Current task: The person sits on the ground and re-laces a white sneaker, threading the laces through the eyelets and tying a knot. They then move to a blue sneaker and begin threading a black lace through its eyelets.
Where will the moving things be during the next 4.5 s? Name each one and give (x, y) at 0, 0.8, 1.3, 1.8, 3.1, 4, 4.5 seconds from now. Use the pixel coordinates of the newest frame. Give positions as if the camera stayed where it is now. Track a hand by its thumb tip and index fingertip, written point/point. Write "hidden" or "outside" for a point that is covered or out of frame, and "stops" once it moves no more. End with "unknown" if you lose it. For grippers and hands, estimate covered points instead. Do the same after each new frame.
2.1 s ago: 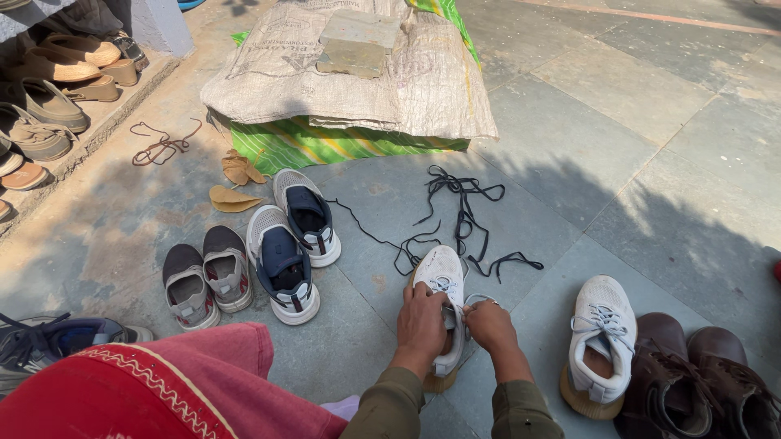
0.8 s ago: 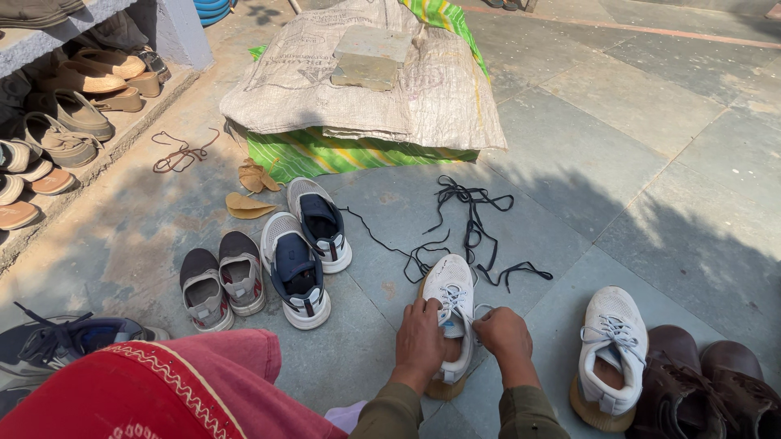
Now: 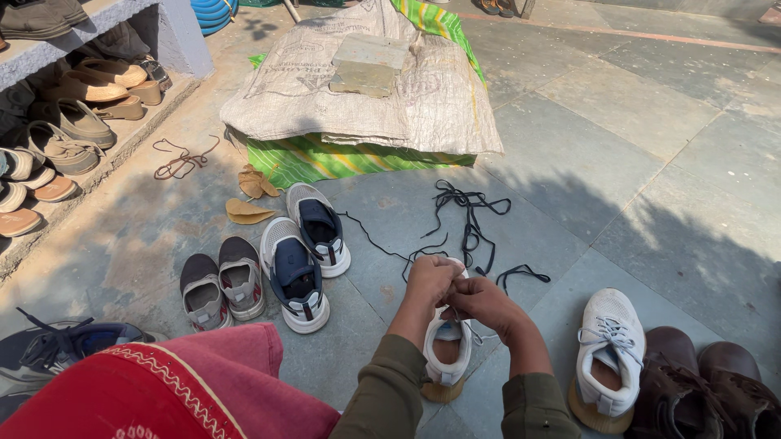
left hand: (459, 266)/(455, 271) (451, 283)/(431, 293) (435, 259)/(438, 261) (449, 287)/(451, 297) (450, 284)/(447, 266) (434, 319)/(428, 317) (432, 319)/(428, 318)
right hand: (447, 294)/(439, 300) (448, 313)/(443, 313) (445, 344)/(444, 346) (465, 300)/(452, 299) (456, 294)/(452, 291) (445, 318)/(448, 317) (445, 323)/(446, 322)

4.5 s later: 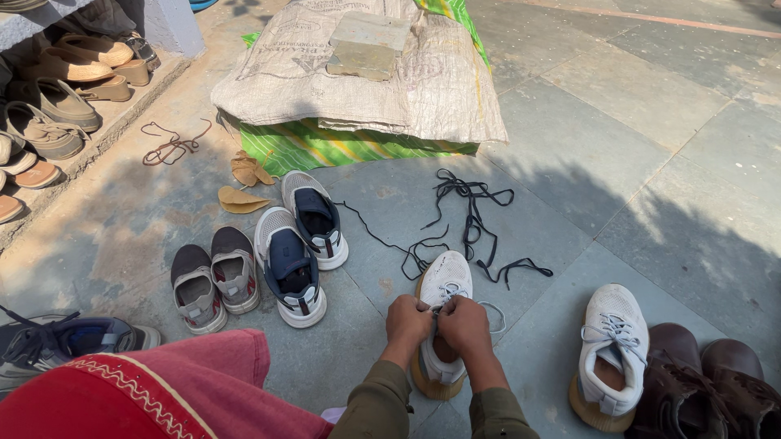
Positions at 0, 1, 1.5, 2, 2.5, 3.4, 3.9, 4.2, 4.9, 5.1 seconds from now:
left hand: (431, 313)/(427, 311) (419, 275)/(416, 275) (439, 275)/(429, 269) (433, 302)/(426, 305) (417, 277)/(414, 270) (462, 287)/(462, 280) (468, 241)/(466, 249) (481, 236)/(478, 252) (450, 287)/(449, 292) (444, 287)/(443, 287)
right hand: (444, 316)/(445, 315) (430, 317)/(435, 300) (447, 315)/(456, 292) (443, 328)/(468, 305) (443, 322)/(463, 319) (478, 260)/(482, 283) (522, 243)/(512, 239) (444, 309)/(436, 303) (454, 288)/(448, 290) (454, 289)/(450, 288)

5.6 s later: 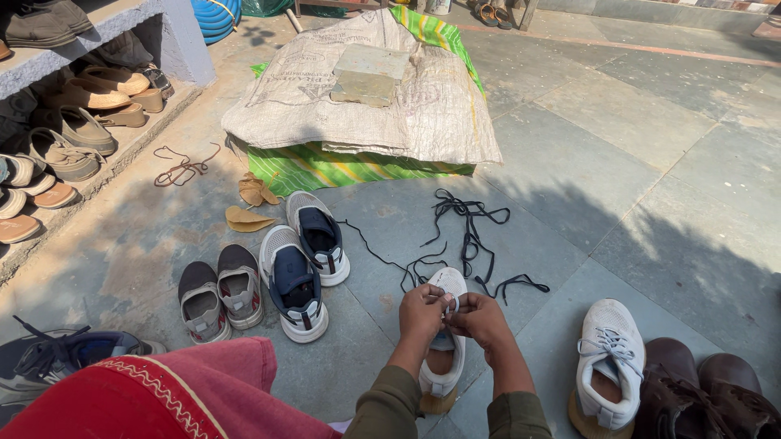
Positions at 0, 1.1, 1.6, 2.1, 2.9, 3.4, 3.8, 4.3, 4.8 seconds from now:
left hand: (449, 296)/(445, 297) (456, 325)/(448, 313) (443, 313)/(443, 309) (396, 252)/(395, 249) (436, 329)/(436, 319) (428, 302)/(421, 307) (414, 309)/(407, 316) (415, 299)/(415, 303) (438, 298)/(426, 296)
right hand: (451, 314)/(451, 308) (457, 313)/(460, 306) (460, 312)/(463, 306) (463, 312)/(466, 306) (460, 310)/(463, 305) (481, 302)/(475, 304) (502, 320)/(494, 318) (464, 320)/(470, 325) (460, 331)/(466, 335)

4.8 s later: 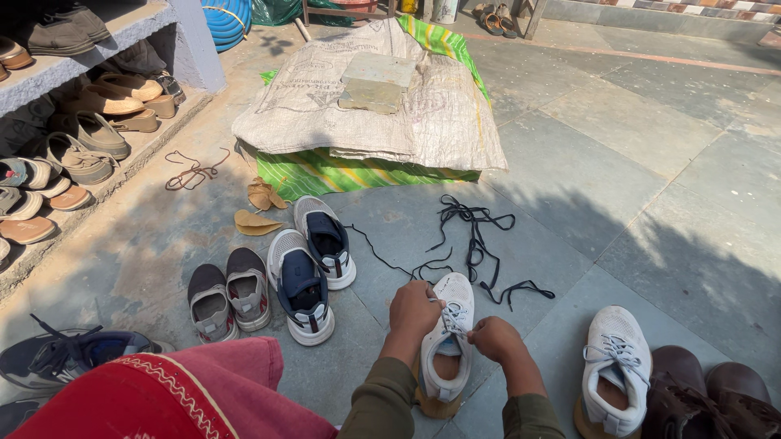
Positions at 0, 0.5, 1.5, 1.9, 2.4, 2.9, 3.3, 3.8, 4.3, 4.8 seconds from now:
white sneaker with tan sole: (447, 341) (447, 341) (449, 339) (450, 338) (451, 340) (448, 340) (448, 340) (443, 336) (505, 310) (563, 346)
light grey shoelace: (453, 321) (460, 330) (469, 323) (468, 324) (463, 322) (457, 318) (453, 316) (445, 323) (506, 298) (570, 336)
left hand: (444, 303)/(431, 301) (476, 330)/(467, 324) (464, 332)/(469, 310) (459, 327)/(464, 318) (454, 340)/(449, 325) (463, 328)/(450, 330) (430, 314)/(419, 313) (442, 361)/(416, 341) (495, 329)/(484, 325) (597, 381)/(544, 347)
right hand: (465, 336)/(471, 341) (462, 322)/(460, 330) (469, 325)/(464, 335) (470, 327)/(474, 340) (461, 324)/(460, 337) (463, 320)/(460, 326) (474, 321)/(476, 333) (456, 336)/(463, 343) (529, 330)/(543, 321) (681, 434)/(707, 402)

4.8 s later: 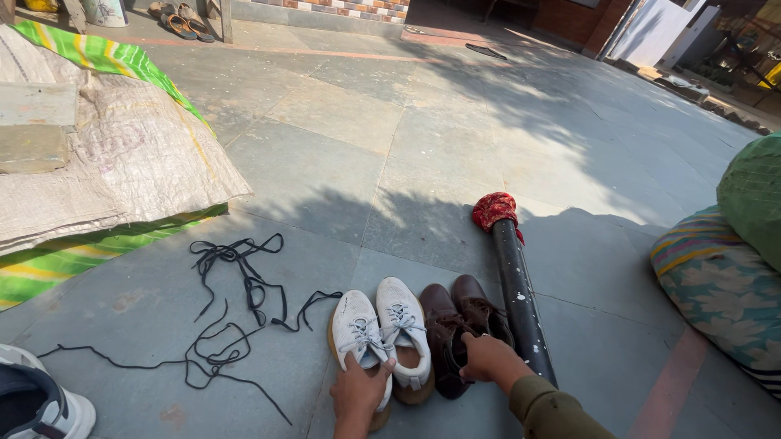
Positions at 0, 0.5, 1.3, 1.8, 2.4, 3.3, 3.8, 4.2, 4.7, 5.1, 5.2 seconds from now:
white sneaker with tan sole: (360, 350) (354, 329) (369, 310) (377, 312) stops
white sneaker with tan sole: (404, 335) (396, 322) (408, 299) (416, 296) stops
light grey shoelace: (362, 335) (358, 321) (371, 297) (378, 293) stops
navy and white mesh sneaker: (34, 398) (34, 398) (34, 398) (34, 398) (34, 398) outside outside outside outside outside outside
black shoelace: (290, 317) (290, 317) (290, 317) (290, 317) (290, 317) (290, 317) (290, 317) (266, 340) (212, 359) (191, 381) (198, 390)
dark brown leather boot: (447, 338) (440, 323) (447, 302) stops
left hand: (394, 365)/(347, 356) (405, 375)/(350, 334) (389, 367)/(363, 328) (280, 358)/(263, 336) (156, 425)/(137, 399) outside outside outside outside (233, 401)/(219, 367) (237, 393)/(221, 364)
right hand: (456, 369)/(461, 333) (425, 371)/(457, 337) (439, 337)/(459, 310) (337, 325)/(348, 302) (172, 391)/(179, 363) (221, 426)/(229, 403) (263, 364)/(267, 337) (262, 363)/(271, 355) (228, 304)/(230, 298) (223, 323)/(222, 319) (230, 331)/(228, 325)

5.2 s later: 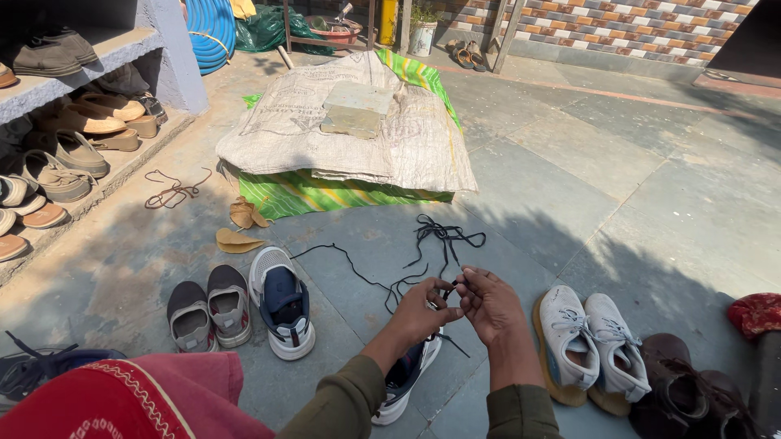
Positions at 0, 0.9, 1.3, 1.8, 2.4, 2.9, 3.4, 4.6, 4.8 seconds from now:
navy and white mesh sneaker: (406, 368) (406, 368) (410, 361) (416, 361) (411, 355) stops
black shoelace: (450, 290) (457, 320) (479, 326) (486, 330) (501, 326) (497, 325) (491, 327) stops
left hand: (461, 314)/(453, 292) (393, 294)/(396, 292) (431, 300)/(432, 295) (432, 311)/(436, 310) (417, 341)/(423, 333) (422, 342)/(431, 335) (422, 343)/(434, 331) (421, 334)/(420, 331) (426, 336)/(423, 331)
right hand: (468, 272)/(466, 269) (512, 318)/(536, 315) (437, 301)/(431, 315) (444, 306)/(439, 308) (453, 336)/(450, 336) (445, 334)/(443, 339) (441, 338)/(442, 335) stops

